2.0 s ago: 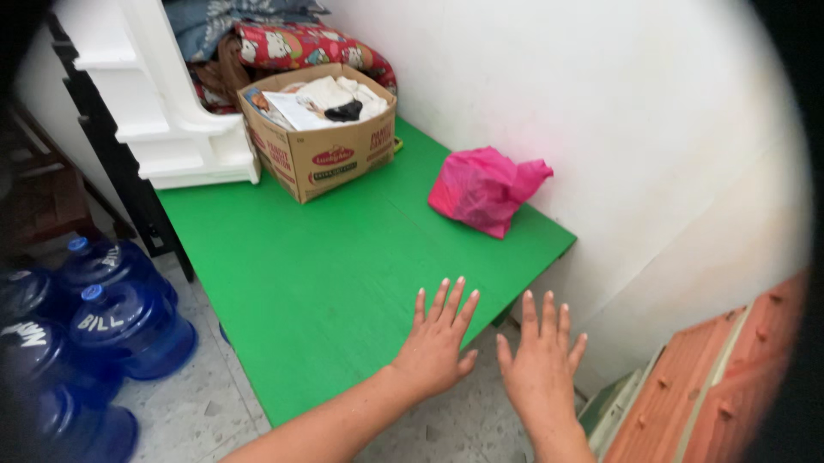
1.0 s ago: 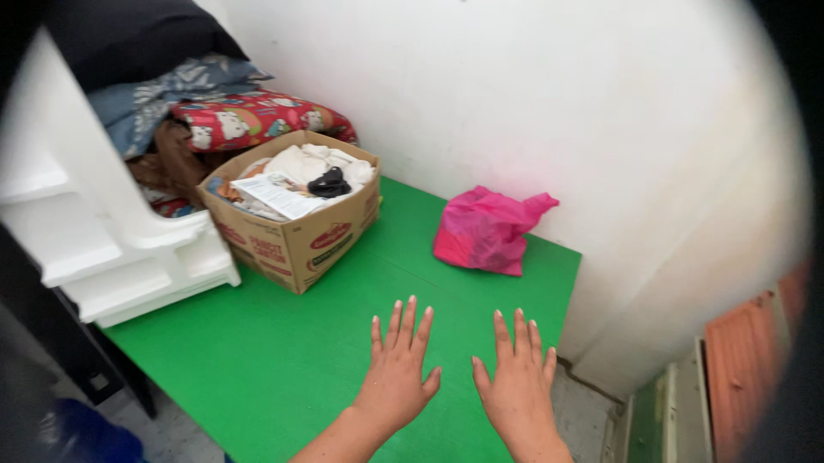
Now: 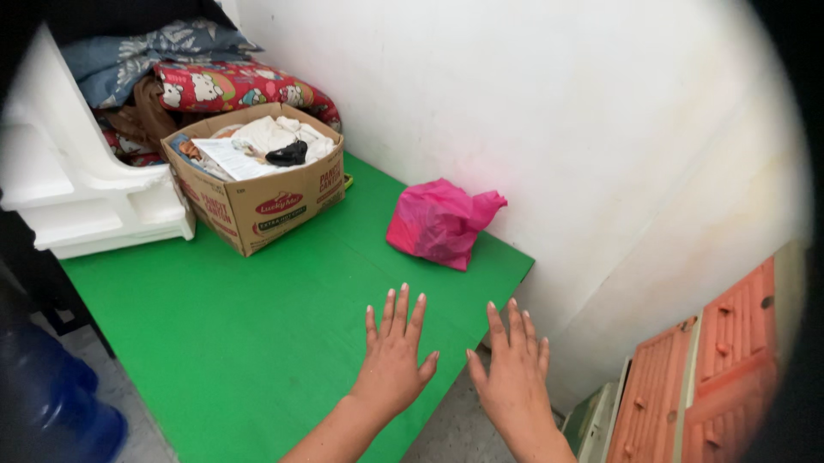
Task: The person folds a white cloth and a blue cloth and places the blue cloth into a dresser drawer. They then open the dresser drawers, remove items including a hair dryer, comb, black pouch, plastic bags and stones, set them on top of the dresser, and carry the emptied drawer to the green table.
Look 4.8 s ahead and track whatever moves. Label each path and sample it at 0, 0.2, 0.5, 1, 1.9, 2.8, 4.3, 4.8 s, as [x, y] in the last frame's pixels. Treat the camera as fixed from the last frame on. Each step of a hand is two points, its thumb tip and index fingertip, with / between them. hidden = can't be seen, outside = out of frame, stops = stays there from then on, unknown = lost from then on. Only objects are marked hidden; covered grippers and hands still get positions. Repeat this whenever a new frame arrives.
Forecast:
white printed leaflet: [236, 158] [236, 158] [236, 158] [236, 158] [239, 156] [293, 154] [486, 214] [484, 232]
left hand: [435, 357]/[417, 296] [431, 345]/[413, 286] [410, 321]/[395, 266] [368, 273]/[352, 230] [255, 195]/[227, 177] [281, 144]/[274, 126] [449, 234]/[448, 231] [435, 238]/[440, 234]
right hand: [471, 355]/[494, 302] [468, 343]/[490, 293] [446, 315]/[465, 268] [395, 265]/[405, 221] [411, 264]/[412, 226] [395, 236]/[401, 198] [507, 220]/[503, 221] [498, 233]/[495, 232]

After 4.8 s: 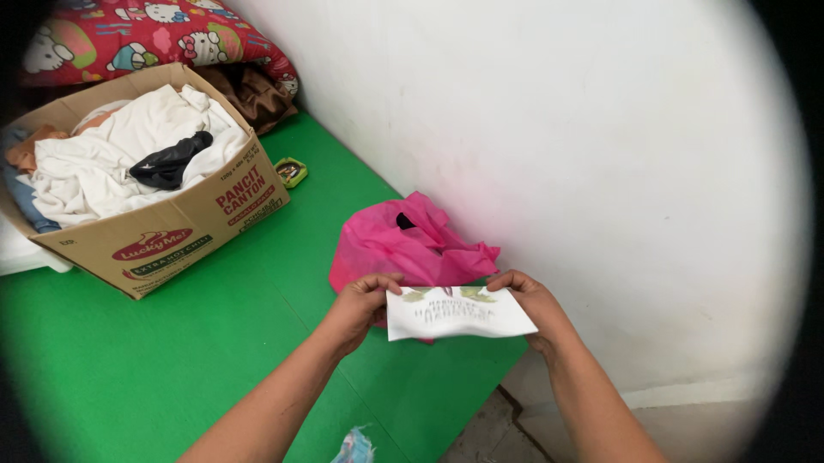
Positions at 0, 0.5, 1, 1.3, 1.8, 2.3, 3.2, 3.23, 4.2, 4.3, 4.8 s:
white printed leaflet: [457, 313] [441, 279] [465, 300] [490, 289] [502, 209] [462, 216] [448, 241] [448, 243] [468, 252] [472, 250] [493, 239]
pink plastic bag: [402, 251] [402, 251] [402, 251] [402, 251] [395, 270] [399, 275] [399, 268] [399, 271] [436, 265] [440, 266] [458, 277]
left hand: [390, 295]/[398, 291] [367, 288]/[377, 287] [423, 314]/[421, 291] [453, 280]/[455, 279] [428, 252]/[429, 241] [397, 178]/[393, 176] [439, 299]/[444, 260] [438, 305]/[443, 263] [460, 279]/[463, 230] [457, 283]/[459, 230] [463, 309]/[456, 240]
right hand: [493, 289]/[490, 285] [517, 271]/[471, 273] [473, 301]/[467, 296] [503, 281]/[491, 286] [514, 217]/[502, 217] [467, 231]/[462, 224] [446, 317]/[453, 275] [452, 322]/[457, 283] [474, 262]/[472, 236] [470, 269]/[472, 232] [474, 309]/[504, 254]

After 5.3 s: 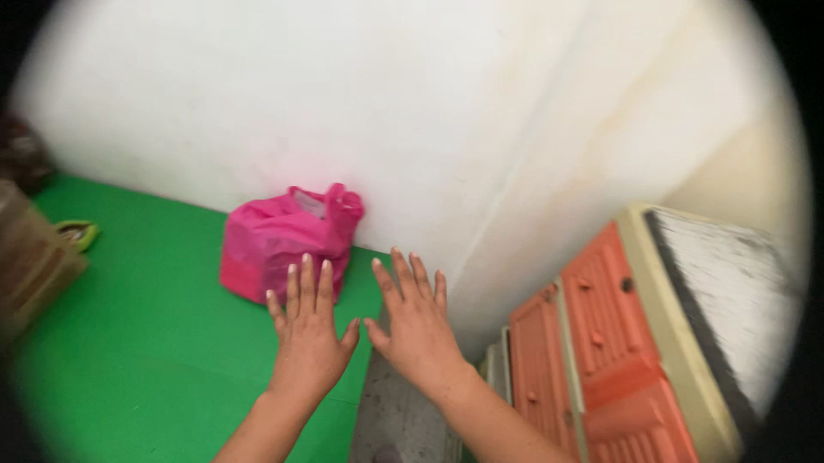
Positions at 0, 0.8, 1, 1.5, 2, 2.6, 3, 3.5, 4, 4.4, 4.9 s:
orange-fronted plastic drawer: [637, 428] [637, 428] [637, 428] [637, 428] [637, 428] outside outside outside outside outside outside
left hand: [356, 328]/[323, 262] [514, 431]/[509, 350] outside/[553, 397] outside/[655, 448] outside/[638, 444] outside/[616, 454] outside/[566, 448] outside outside outside outside
right hand: [368, 327]/[380, 265] outside/[561, 400] outside/[607, 462] outside outside outside outside outside outside outside outside

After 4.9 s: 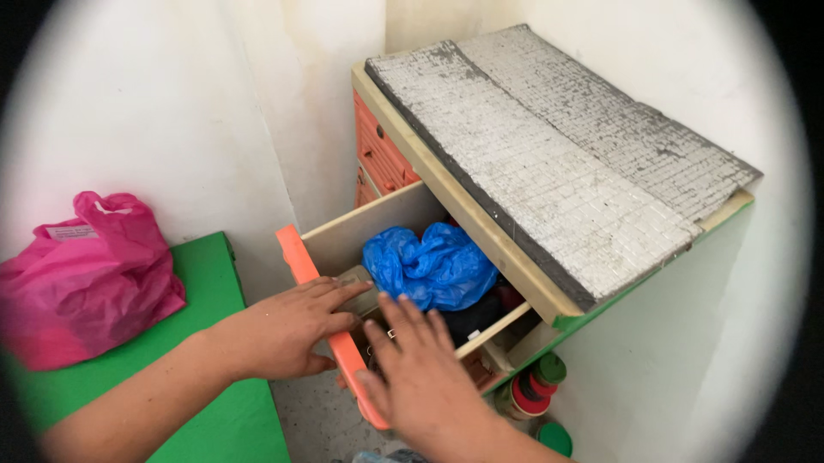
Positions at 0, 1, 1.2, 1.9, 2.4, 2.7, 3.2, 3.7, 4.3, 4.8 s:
blue plastic bag: [429, 266] [429, 266] [429, 266] [429, 266] [413, 267] [407, 263] [298, 175] [81, 326] [90, 381] [90, 381]
tan translucent container: [357, 289] [357, 289] [357, 289] [357, 289] [357, 289] [357, 289] [357, 289] [357, 289] [357, 289] [335, 308]
left hand: [320, 362]/[358, 326] [316, 378]/[371, 341] [302, 379]/[357, 347] [415, 319]/[400, 238] [435, 293]/[446, 240] [397, 263]/[416, 240] [298, 216]/[309, 157] [106, 332]/[111, 293] [284, 272]/[274, 228] [335, 346]/[360, 257]
right hand: [363, 375]/[376, 320] [438, 374]/[400, 353] [430, 379]/[394, 359] [444, 350]/[432, 305] [443, 345]/[434, 301] [442, 337]/[432, 300] [372, 301]/[354, 237] [294, 308]/[272, 261] [400, 290]/[379, 246] [412, 307]/[395, 263]

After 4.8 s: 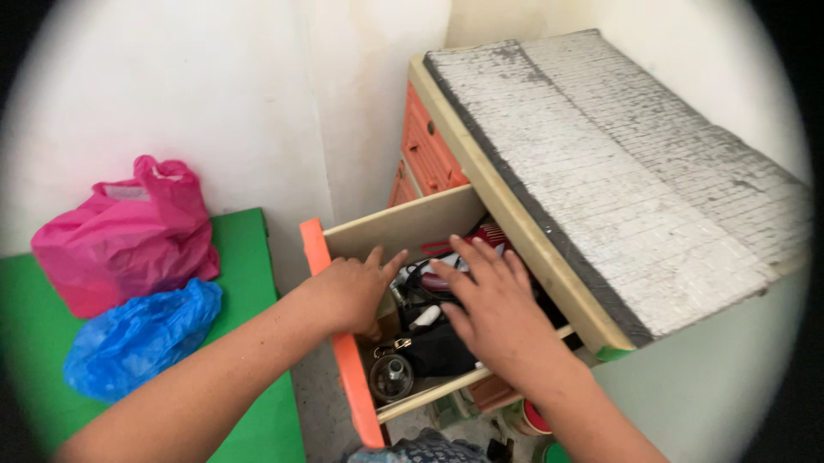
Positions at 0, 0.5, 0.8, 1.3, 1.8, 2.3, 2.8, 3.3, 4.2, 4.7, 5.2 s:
tan translucent container: [384, 309] [459, 249] [617, 171] [744, 124] [739, 139] [732, 136] stops
black pouch with gold clasp: [438, 350] [438, 350] [438, 350] [438, 350] [438, 350] [438, 350] [438, 350] [465, 343] [642, 186] [669, 204] [746, 213]
left hand: [366, 340]/[400, 254] [432, 285]/[476, 160] [553, 228]/[652, 59] [638, 186]/[732, 85] [573, 187]/[625, 121] [505, 213]/[540, 148] [447, 343]/[465, 282] [434, 333]/[431, 322] [614, 152]/[639, 135] [624, 248]/[664, 216] [722, 280]/[749, 234]
right hand: [451, 314]/[439, 266] [438, 303]/[472, 207] [554, 229]/[639, 125] [707, 146]/outside [707, 152]/outside [599, 212]/[680, 134] [505, 267]/[534, 196] [494, 288]/[504, 229] [670, 212]/[688, 185] [738, 250]/[735, 232] outside/[823, 227]

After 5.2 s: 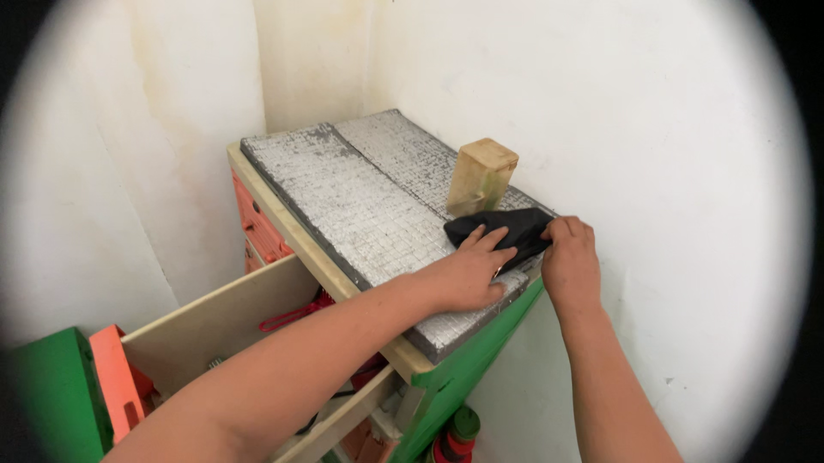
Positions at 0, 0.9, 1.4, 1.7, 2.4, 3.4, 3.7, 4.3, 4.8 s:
clear glass bottle: outside outside outside outside [258, 442] [433, 169] [437, 169] [430, 166] [430, 166]
left hand: [500, 289]/[509, 250] [252, 363]/[258, 313] [237, 402]/[257, 347] [238, 459]/[272, 384] [256, 460]/[276, 436] [451, 158]/[426, 92] [452, 163]/[432, 116] [342, 246]/[350, 175] [244, 391]/[268, 338]
right hand: [556, 249]/[547, 235] [402, 295]/[396, 249] [366, 324]/[355, 273] [285, 360]/[263, 316] [358, 320]/[345, 276] [407, 280]/[418, 232] [406, 282]/[412, 235] [378, 275]/[386, 216] [355, 293]/[359, 239]

